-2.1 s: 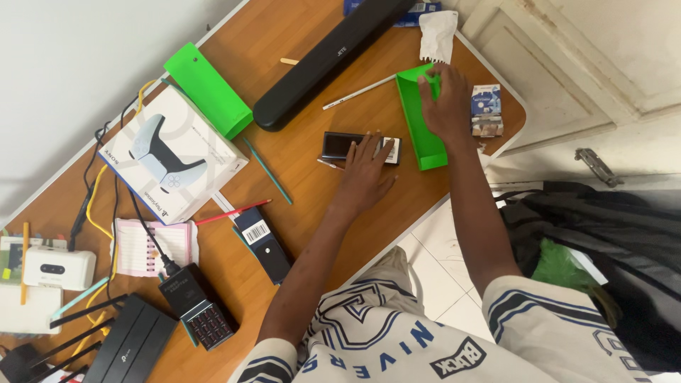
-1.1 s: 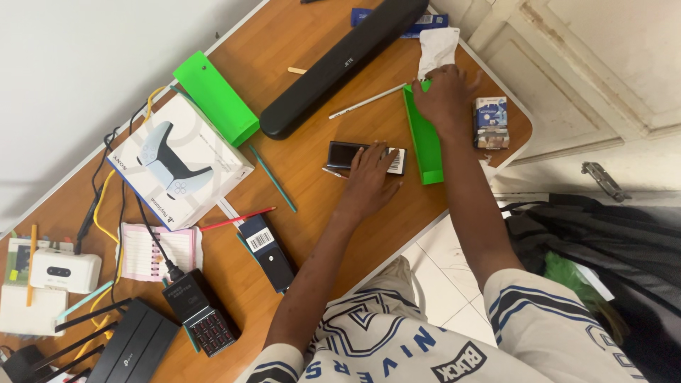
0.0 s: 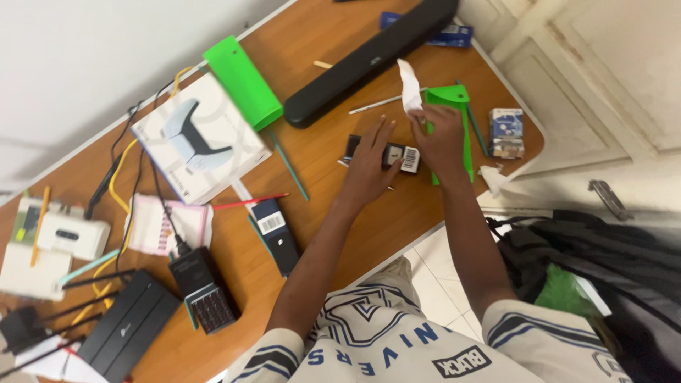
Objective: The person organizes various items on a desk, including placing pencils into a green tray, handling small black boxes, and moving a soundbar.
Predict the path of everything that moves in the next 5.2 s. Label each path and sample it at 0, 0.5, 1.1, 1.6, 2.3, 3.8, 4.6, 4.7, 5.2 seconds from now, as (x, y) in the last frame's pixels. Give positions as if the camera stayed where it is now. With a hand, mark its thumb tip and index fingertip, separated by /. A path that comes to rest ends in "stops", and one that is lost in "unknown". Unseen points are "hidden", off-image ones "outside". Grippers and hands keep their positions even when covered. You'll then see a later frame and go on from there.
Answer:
torn white paper sheet: (410, 88) (365, 154) (309, 202) (257, 275) (242, 361) stops
left hand: (401, 162)/(392, 122) (354, 184)/(337, 153) (282, 241)/(280, 228) (192, 349)/(187, 343) outside outside (191, 324)/(193, 325) (209, 311)/(210, 312) (278, 259)/(276, 254)
right hand: (411, 118)/(412, 113) (376, 170)/(377, 159) (307, 218)/(298, 216) (220, 316)/(203, 324) outside (195, 369)/(187, 371) (249, 299)/(239, 300) (259, 292)/(250, 293) (324, 245)/(317, 242)

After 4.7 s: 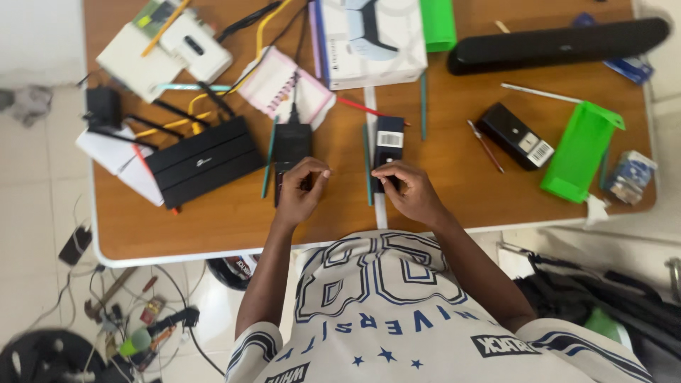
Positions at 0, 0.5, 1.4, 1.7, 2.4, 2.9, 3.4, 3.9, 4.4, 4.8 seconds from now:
small white tissue scrap: (596, 210) (596, 210) (578, 214) (567, 217) (529, 208) (484, 188) (460, 180) (435, 175) (393, 171) (350, 185)
left hand: (327, 172)/(327, 175) (417, 159)/(418, 153) (525, 216)/(528, 207) (525, 231)/(528, 222) (524, 223)/(533, 210) (511, 192)/(515, 177) (480, 178)/(480, 164) (452, 174)/(454, 162) (398, 175)/(398, 158) (347, 197)/(344, 177)
right hand: (381, 180)/(375, 175) (459, 170)/(456, 163) (598, 209)/(610, 204) (592, 214)/(612, 210) (565, 205)/(574, 196) (520, 192)/(526, 175) (491, 181)/(493, 172) (456, 175)/(461, 172) (404, 177)/(406, 172) (352, 194)/(347, 188)

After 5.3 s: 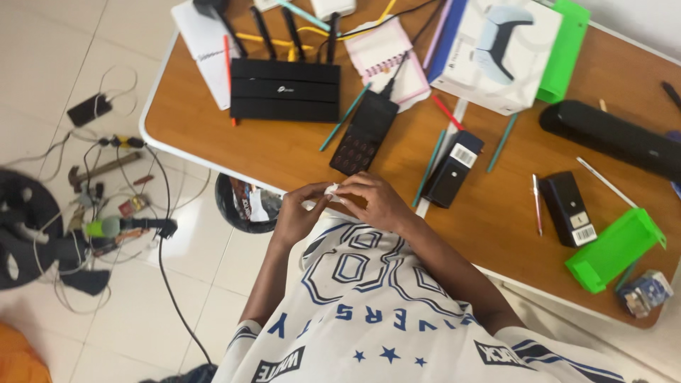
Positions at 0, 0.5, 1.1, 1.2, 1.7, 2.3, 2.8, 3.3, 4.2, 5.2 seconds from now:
small white tissue scrap: (333, 193) (257, 206) (224, 209) (226, 202) (223, 195) hidden hidden hidden hidden hidden
left hand: (329, 199)/(330, 184) (257, 210)/(252, 204) (229, 210)/(217, 204) (239, 210)/(218, 204) (232, 203)/(225, 196) (236, 189)/(232, 188) (293, 174)/(293, 171) (367, 171)/(370, 165) (494, 207)/(506, 198) (538, 280)/(561, 273)
right hand: (342, 202)/(335, 191) (301, 224)/(292, 213) (262, 226)/(254, 219) (262, 223)/(253, 217) (264, 219)/(257, 213) (289, 202)/(282, 193) (324, 193)/(318, 181) (377, 189)/(377, 178) (490, 218)/(504, 202) (576, 282)/(589, 277)

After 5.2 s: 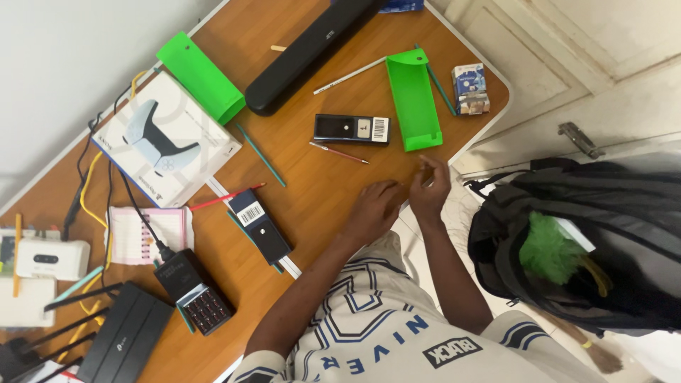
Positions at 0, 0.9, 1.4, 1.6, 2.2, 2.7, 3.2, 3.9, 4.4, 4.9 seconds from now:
small blue and white carton: (470, 89) (473, 92) (468, 110) (451, 127) (360, 172) (324, 190) (276, 218) (221, 294) (217, 367) outside
left hand: (397, 209)/(401, 185) (420, 197)/(420, 176) (418, 198)/(418, 174) (412, 202)/(413, 176) (340, 196)/(340, 167) (303, 237)/(293, 208) (259, 271)/(232, 255) (209, 362)/(172, 364) outside outside
right hand: (422, 168)/(422, 157) (456, 116)/(498, 96) (458, 139)/(494, 120) (443, 157)/(478, 136) (370, 202)/(368, 167) (336, 218)/(316, 190) (282, 251)/(249, 230) (219, 327)/(178, 326) outside outside

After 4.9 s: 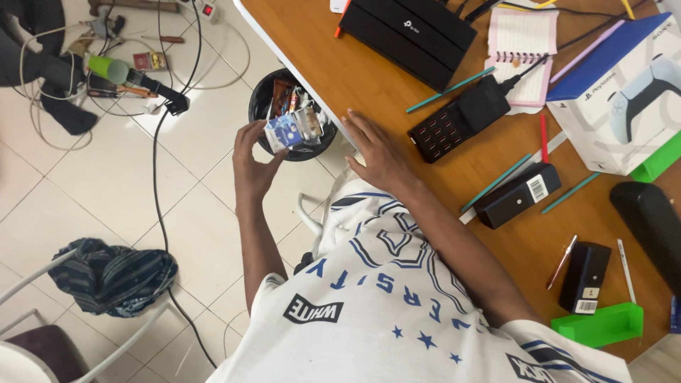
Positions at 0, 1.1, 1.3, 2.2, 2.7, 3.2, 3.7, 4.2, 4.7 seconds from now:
small blue and white carton: (294, 129) (314, 135) (314, 135) (314, 135) (314, 135) hidden hidden hidden hidden
black soundbar: (651, 234) (651, 234) (651, 234) (651, 234) (651, 234) (651, 234) (651, 234) (651, 234) (673, 279)
left hand: (288, 153)/(268, 123) (330, 129)/(320, 100) (352, 127)/(348, 97) (470, 164)/(491, 136) (525, 204)/(551, 181) (567, 243)/(599, 227) (598, 277)/(627, 263) (630, 272)/(674, 256) (628, 240)/(680, 237)
right hand: (348, 159)/(347, 118) (362, 157)/(366, 122) (372, 154)/(377, 120) (473, 170)/(500, 144) (524, 198)/(555, 183) (571, 238)/(604, 231) (602, 274)/(632, 272) (646, 284)/(680, 284) (647, 275)/outside

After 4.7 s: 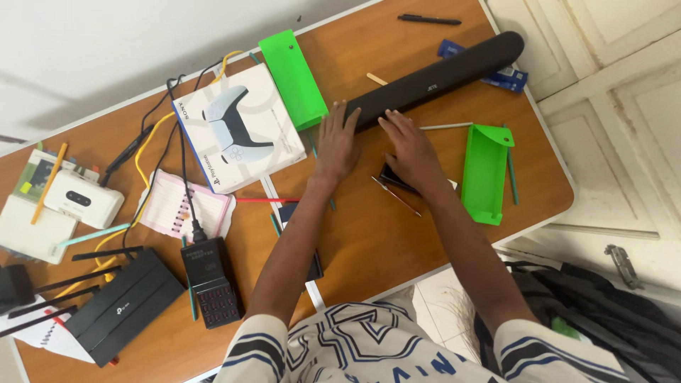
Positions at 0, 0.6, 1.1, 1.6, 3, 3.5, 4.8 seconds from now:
black soundbar: (429, 85) (426, 93) (430, 99) (430, 104) stops
wooden popsicle stick: (377, 79) (377, 79) (377, 79) (380, 88) (348, 126) (335, 164) (262, 251)
left hand: (355, 148)/(357, 110) (344, 141)/(351, 105) (354, 152)/(355, 118) (371, 136)/(358, 105) (330, 125)/(328, 114) (312, 167)/(310, 161) (233, 290)/(227, 278)
right hand: (385, 155)/(381, 119) (395, 117)/(380, 83) (399, 125)/(380, 101) (384, 101)/(385, 87) (346, 129)/(350, 120) (349, 174)/(348, 169) (279, 247)/(273, 243)

